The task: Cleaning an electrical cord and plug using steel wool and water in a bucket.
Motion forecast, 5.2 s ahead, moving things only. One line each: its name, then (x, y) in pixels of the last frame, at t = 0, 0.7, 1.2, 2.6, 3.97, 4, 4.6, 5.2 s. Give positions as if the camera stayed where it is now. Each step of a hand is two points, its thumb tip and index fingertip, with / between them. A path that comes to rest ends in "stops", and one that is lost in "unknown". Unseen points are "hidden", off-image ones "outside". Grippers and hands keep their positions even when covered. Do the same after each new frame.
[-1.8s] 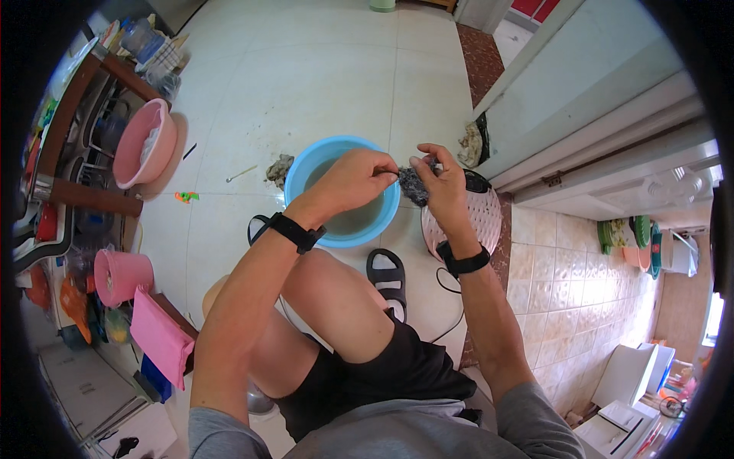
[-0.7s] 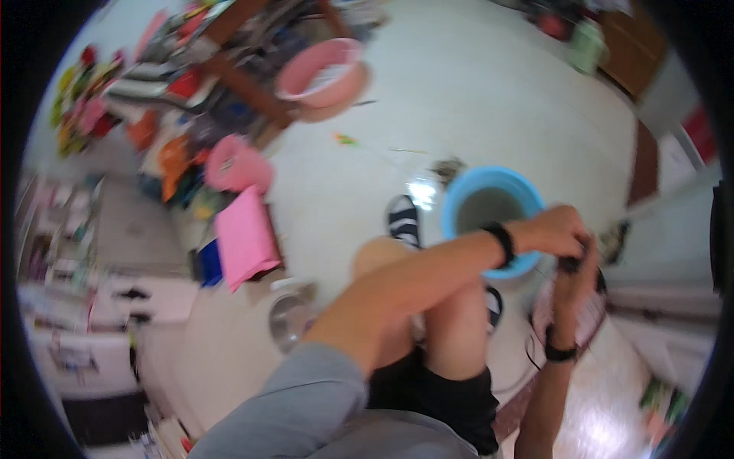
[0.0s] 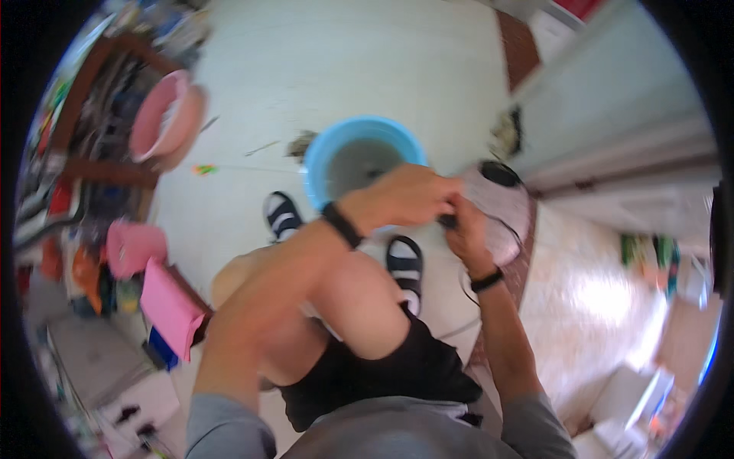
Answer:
steel wool scrubber: (448, 220) (503, 256) (492, 284) (472, 191) (516, 204) (515, 203) (514, 205) (506, 210)
black power cord with plug: (502, 225) (449, 225) (446, 241) (448, 167) (454, 143) (453, 142) (450, 145) (442, 148)
left hand: (449, 211)/(449, 200) (417, 193)/(417, 180) (419, 195)/(420, 180) (419, 168)/(421, 163) (372, 143)/(378, 154) (370, 141)/(379, 152) (351, 113)/(378, 122) (353, 131)/(372, 128)
right hand: (442, 214)/(445, 196) (505, 259)/(506, 250) (496, 287)/(498, 276) (483, 173)/(478, 164) (528, 187)/(520, 183) (528, 187)/(521, 183) (525, 189)/(519, 185) (516, 192)/(508, 186)

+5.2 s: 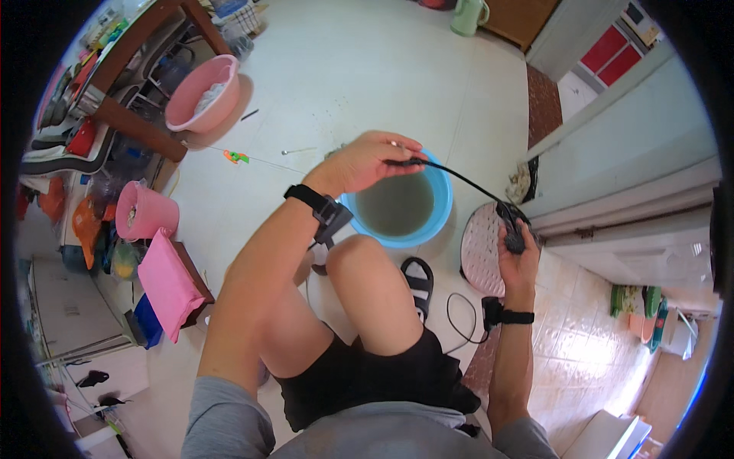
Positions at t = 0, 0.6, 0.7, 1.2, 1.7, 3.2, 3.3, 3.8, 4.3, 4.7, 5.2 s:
steel wool scrubber: (515, 241) (508, 269) (506, 264) (478, 228) (435, 205) hidden hidden hidden hidden hidden hidden
black power cord with plug: (468, 180) (460, 251) (458, 251) (436, 260) (438, 249) (457, 245) stops
left hand: (410, 148)/(423, 150) (366, 231)/(372, 231) (367, 245)/(371, 242) (361, 262)/(364, 255) (353, 249)/(355, 243) (378, 194)/(400, 198) (376, 200)/(393, 200) (383, 210)/(387, 215) (347, 196)/(358, 204) (356, 199)/(367, 203) (384, 200)/(392, 204)
right hand: (526, 226)/(520, 220) (515, 256)/(506, 248) (511, 251)/(503, 244) (478, 216)/(473, 211) (424, 206)/(430, 198) (375, 206)/(375, 197) (376, 202)/(377, 192) (389, 212)/(391, 206) (404, 198)/(407, 199) (360, 192)/(354, 191) (389, 214)/(390, 196)

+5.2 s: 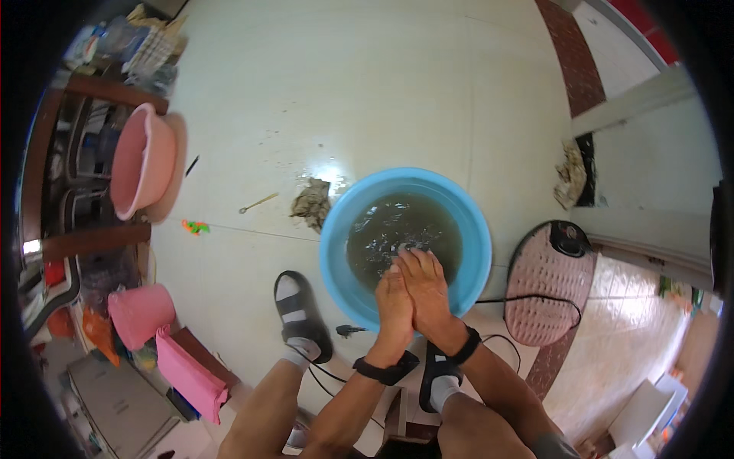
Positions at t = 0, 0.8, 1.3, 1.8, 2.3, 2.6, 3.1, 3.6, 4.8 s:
left hand: (391, 266)/(403, 262) (407, 275)/(420, 264) (384, 266)/(393, 264) (387, 263)/(412, 262) (387, 265)/(402, 263) (380, 264)/(392, 270) (402, 277)/(401, 263) (369, 270)/(380, 277) (365, 266)/(371, 262)
right hand: (401, 284)/(397, 258) (408, 262)/(407, 267) (439, 239)/(440, 236) (395, 284)/(392, 263) (428, 273)/(391, 267) (386, 292)/(380, 275) (393, 269)/(392, 274) (382, 300)/(376, 285) (438, 302)/(435, 291)

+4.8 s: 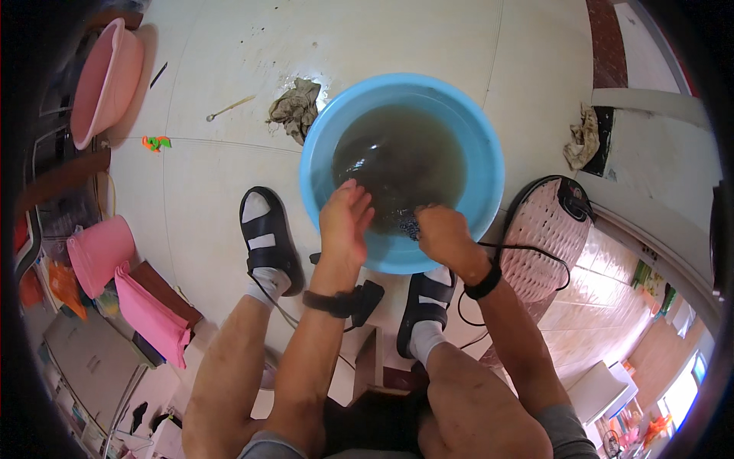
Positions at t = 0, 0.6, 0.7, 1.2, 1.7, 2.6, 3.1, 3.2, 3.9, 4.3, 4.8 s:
steel wool scrubber: (411, 225) (424, 189) (425, 202) (438, 175) (452, 173) (426, 215) (421, 209) (417, 210) (430, 235) (445, 196) (432, 183)
left hand: (347, 186)/(353, 182) (343, 183)/(350, 177) (347, 183)/(353, 178) (377, 192)/(373, 183) (380, 190)/(385, 186) (410, 216)/(408, 210) (399, 210)/(400, 199) (394, 210)/(397, 198) (414, 224)/(427, 223) (390, 207)/(397, 195) (384, 200)/(391, 190)
right hand: (424, 237)/(422, 223) (441, 205)/(435, 188) (444, 204)/(434, 187) (454, 183)/(438, 158) (455, 177)/(455, 146) (446, 207)/(449, 201) (448, 206)/(450, 198) (448, 218)/(446, 207) (434, 247)/(439, 205) (457, 197)/(461, 177) (450, 185)/(446, 182)

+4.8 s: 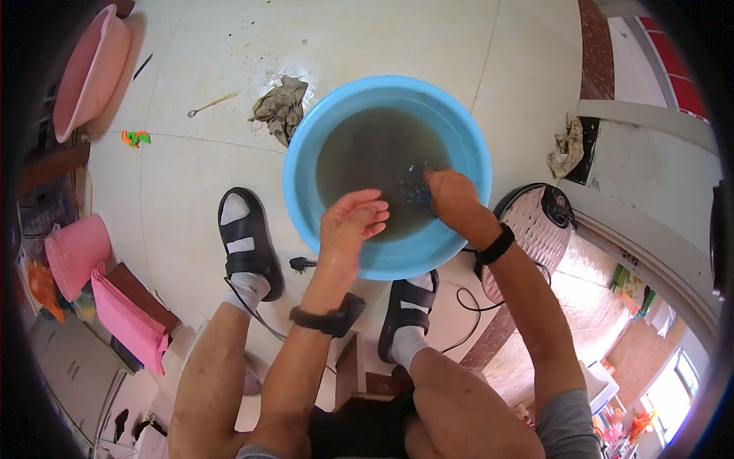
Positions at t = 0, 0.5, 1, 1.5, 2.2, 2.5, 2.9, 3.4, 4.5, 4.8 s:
steel wool scrubber: (417, 188) (425, 198) (444, 189) (410, 203) (445, 184) (428, 181) (430, 177) (457, 178) (487, 206) (484, 217)
left hand: (370, 205)/(377, 194) (370, 204)/(376, 194) (376, 205)/(379, 197) (404, 216)/(401, 203) (383, 212)/(380, 200) (362, 198)/(358, 187) (364, 202)/(362, 192) (368, 199)/(367, 184) (293, 185)/(272, 174) (317, 209)/(313, 203)
right hand: (435, 191)/(431, 187) (443, 192)/(434, 185) (467, 187)/(460, 175) (437, 223)/(435, 205) (450, 200)/(448, 169) (440, 177)/(435, 167) (446, 183)/(438, 167) (468, 193)/(464, 170) (499, 206)/(487, 198) (497, 215)/(483, 203)

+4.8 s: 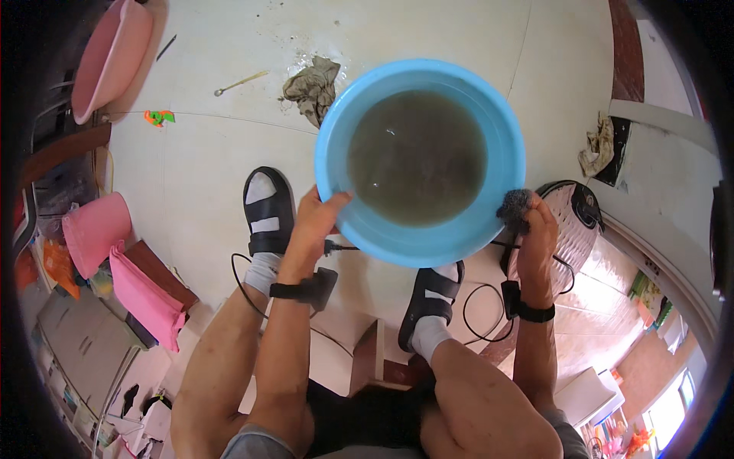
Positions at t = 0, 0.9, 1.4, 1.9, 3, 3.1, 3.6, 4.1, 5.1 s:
steel wool scrubber: (515, 210) (589, 231) (675, 402) (549, 277) (514, 345) (539, 343) (491, 448) (459, 409) hidden
blue plastic basin: (420, 162) (423, 120) (353, 376) (271, 171) (327, 227) (338, 212) (266, 214) (243, 147) (236, 69)
left hand: (347, 192)/(342, 185) (227, 206)/(235, 168) (81, 354)/(62, 309) (142, 262)/(157, 219) (203, 285)/(214, 260) (197, 301)/(207, 268) (125, 379)/(123, 328) (103, 331)/(111, 271) unknown
right hand: (529, 209)/(515, 196) (612, 224)/(600, 227) unknown

